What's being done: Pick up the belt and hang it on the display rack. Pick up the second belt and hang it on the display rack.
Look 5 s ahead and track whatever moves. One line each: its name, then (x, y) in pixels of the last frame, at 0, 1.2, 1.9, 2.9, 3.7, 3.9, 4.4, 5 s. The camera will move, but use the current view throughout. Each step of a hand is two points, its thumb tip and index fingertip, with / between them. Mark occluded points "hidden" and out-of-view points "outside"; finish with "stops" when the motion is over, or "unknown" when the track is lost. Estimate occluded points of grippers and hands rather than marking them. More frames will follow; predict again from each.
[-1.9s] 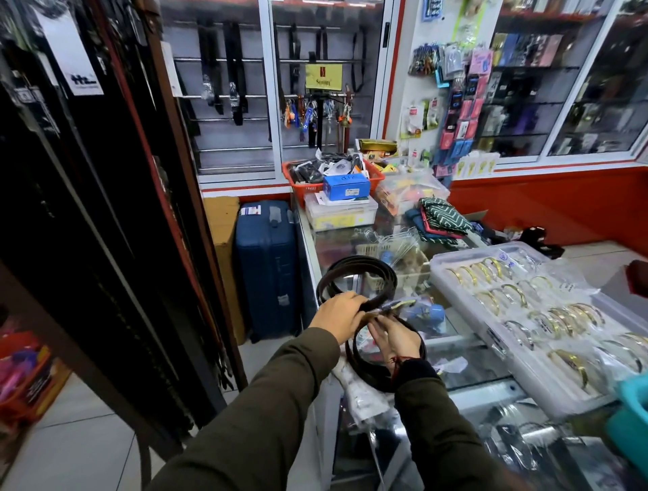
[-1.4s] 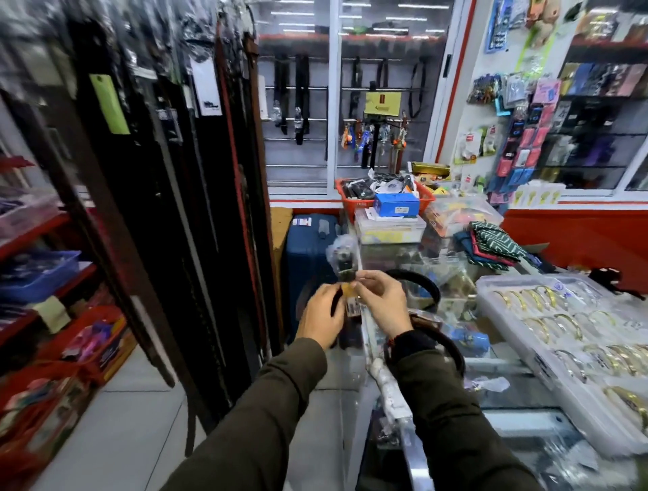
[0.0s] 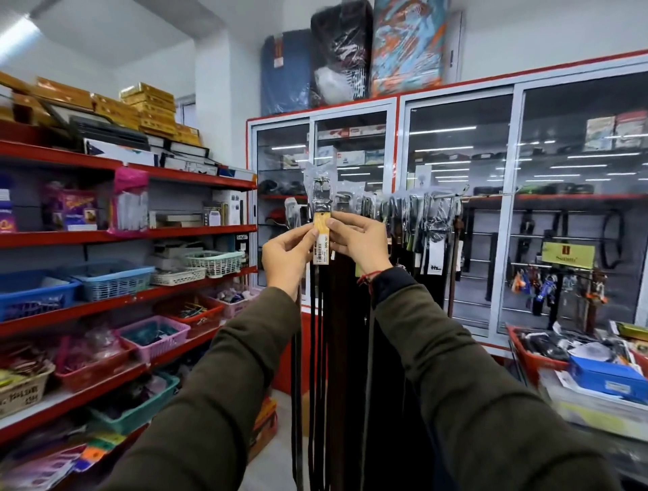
dark brown belt with yellow-white tag: outside outside outside outside outside outside (355, 444) (323, 348)
left hand: (316, 232)/(316, 226) (372, 327)/(368, 297) outside outside outside (438, 466)/(435, 453) (349, 314)/(350, 302) (317, 237)/(317, 232)
right hand: (330, 223)/(329, 217) (402, 324)/(415, 301) outside outside outside (455, 467)/(451, 447) (363, 314)/(363, 304) (327, 235)/(330, 232)

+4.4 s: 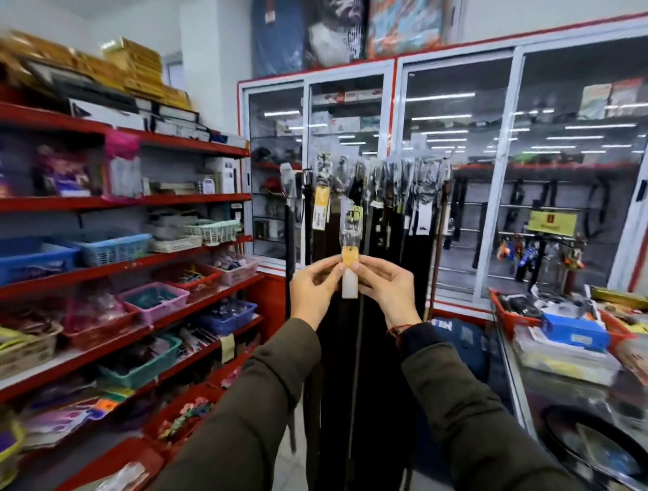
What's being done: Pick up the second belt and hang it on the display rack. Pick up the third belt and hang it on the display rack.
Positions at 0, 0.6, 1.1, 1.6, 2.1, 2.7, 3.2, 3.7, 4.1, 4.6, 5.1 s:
dark brown belt with yellow-white tag: (346, 375) (318, 298) (314, 297) (310, 299) (331, 293) stops
black belt with plastic-wrapped buckle: (599, 445) (599, 445) (599, 445) (599, 445) (599, 445) (599, 445) (593, 444) (563, 403) (507, 393) (466, 356) (444, 299)
left hand: (342, 267)/(343, 257) (313, 198)/(312, 194) (311, 198)/(311, 194) (312, 193)/(314, 197) (355, 273)/(348, 242) (497, 408)/(495, 378) (581, 465)/(584, 451) (577, 414)/(574, 402) (506, 348)/(502, 340) (458, 276)/(453, 269) (448, 201)/(443, 196)
right hand: (354, 266)/(355, 258) (323, 196)/(325, 194) (321, 197)/(323, 194) (321, 196)/(322, 196) (377, 274)/(379, 259) (544, 434)/(571, 433) outside (589, 432)/(588, 424) (528, 356)/(531, 342) (472, 279)/(474, 264) (463, 206)/(469, 191)

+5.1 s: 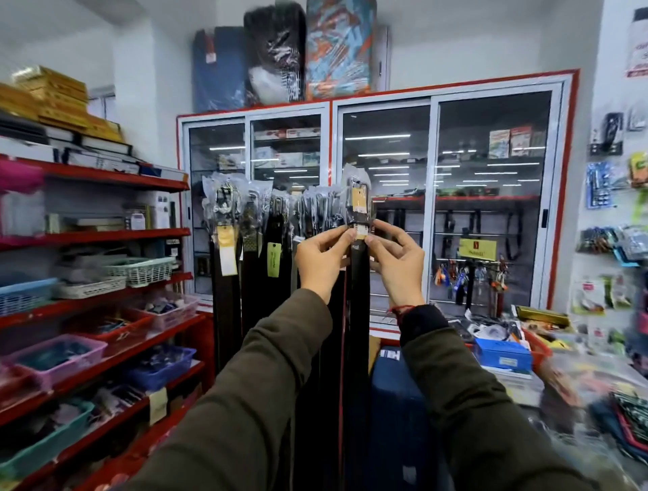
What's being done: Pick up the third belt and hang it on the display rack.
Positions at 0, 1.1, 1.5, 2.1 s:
black belt with plastic-wrapped buckle: (358, 339) (347, 328) stops
left hand: (352, 235)/(349, 231) (340, 244)/(333, 210) (342, 246)/(345, 211) (320, 247)/(324, 212)
right hand: (367, 241)/(372, 225) (369, 247)/(380, 216) (353, 244)/(362, 212) (341, 243)/(353, 212)

